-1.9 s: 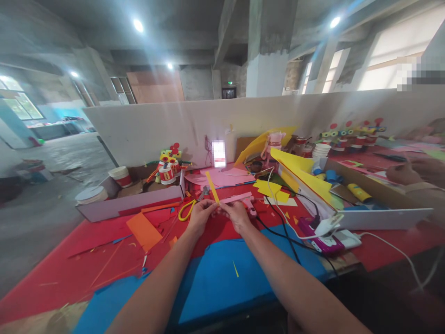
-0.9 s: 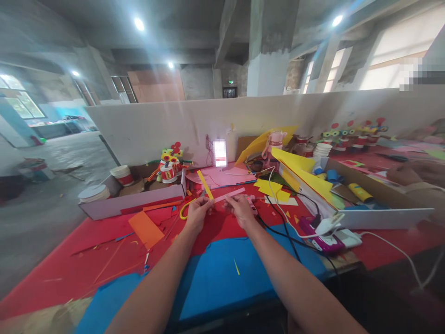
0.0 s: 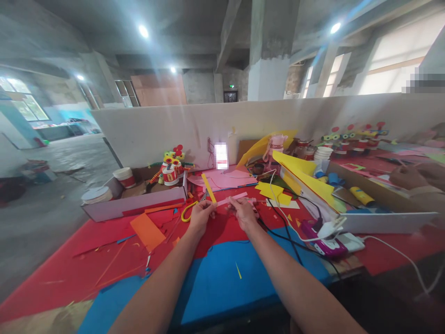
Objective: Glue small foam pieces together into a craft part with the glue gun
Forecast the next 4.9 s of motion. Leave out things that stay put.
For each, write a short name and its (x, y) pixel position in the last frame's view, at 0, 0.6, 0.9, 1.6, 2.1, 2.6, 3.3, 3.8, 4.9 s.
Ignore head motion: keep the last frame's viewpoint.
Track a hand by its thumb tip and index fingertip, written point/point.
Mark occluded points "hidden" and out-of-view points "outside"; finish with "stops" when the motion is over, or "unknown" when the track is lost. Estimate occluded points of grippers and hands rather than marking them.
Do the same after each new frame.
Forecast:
right hand: (229, 197)/(230, 203) (219, 203)/(220, 207) (228, 197)/(228, 204) (229, 197)/(228, 200) (220, 204)/(220, 207) (238, 192)/(238, 201) (220, 207)/(222, 209) stops

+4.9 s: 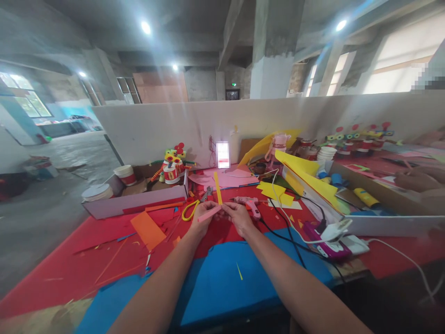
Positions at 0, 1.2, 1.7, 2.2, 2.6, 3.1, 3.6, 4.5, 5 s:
left hand: (223, 207)/(220, 209) (220, 202)/(217, 208) (222, 204)/(219, 208) (221, 202)/(217, 207) (223, 203)/(219, 209) (222, 202)/(217, 208) (217, 200)/(212, 205) (223, 204)/(219, 208) (216, 201)/(212, 206)
right hand: (221, 205)/(220, 207) (220, 205)/(223, 208) (220, 205)/(222, 207) (219, 206)/(222, 208) (222, 203)/(223, 205) (223, 200)/(224, 206) (242, 189)/(241, 194) (222, 203)/(222, 207) (236, 192)/(236, 199)

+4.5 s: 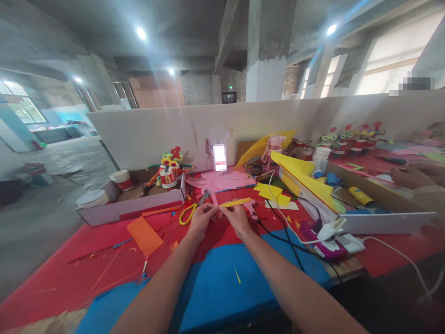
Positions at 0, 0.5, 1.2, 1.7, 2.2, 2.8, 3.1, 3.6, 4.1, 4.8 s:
left hand: (220, 207)/(217, 212) (213, 204)/(209, 209) (216, 206)/(211, 210) (212, 205)/(208, 208) (213, 204)/(208, 208) (217, 206)/(213, 211) (220, 208)/(216, 212) stops
right hand: (219, 206)/(220, 210) (233, 195)/(234, 202) (227, 198)/(228, 207) (236, 192)/(238, 195) (233, 195)/(234, 199) (228, 199)/(228, 208) (218, 208)/(219, 212) stops

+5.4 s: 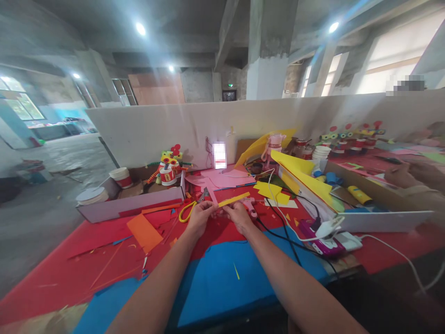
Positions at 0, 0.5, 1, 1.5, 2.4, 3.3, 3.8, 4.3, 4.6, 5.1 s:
left hand: (220, 205)/(216, 209) (219, 206)/(216, 207) (220, 209)/(218, 207) (218, 205)/(216, 208) (201, 196)/(197, 198) (220, 205)/(218, 208) (218, 204)/(215, 207) (220, 207)/(218, 208) (223, 208)/(223, 203) (221, 205)/(218, 209)

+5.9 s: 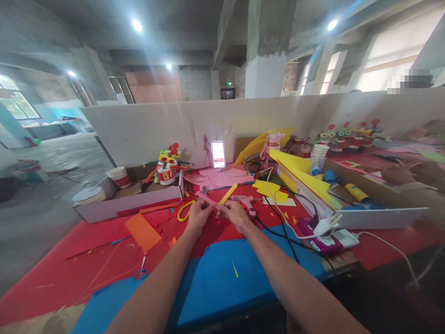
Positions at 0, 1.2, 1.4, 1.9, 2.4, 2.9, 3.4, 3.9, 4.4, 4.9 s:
left hand: (218, 204)/(213, 207) (201, 195)/(200, 201) (197, 193)/(200, 198) (213, 203)/(214, 206) (216, 203)/(216, 211) (215, 203)/(215, 209) (215, 203)/(213, 210) (215, 203)/(212, 211) (217, 203)/(215, 209) (221, 202)/(219, 206)

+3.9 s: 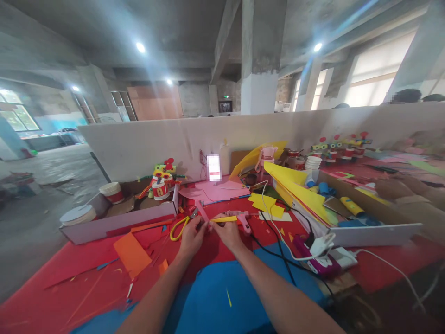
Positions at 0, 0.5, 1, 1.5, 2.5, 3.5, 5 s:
left hand: (209, 222)/(206, 230) (212, 222)/(210, 227) (216, 220)/(214, 224) stops

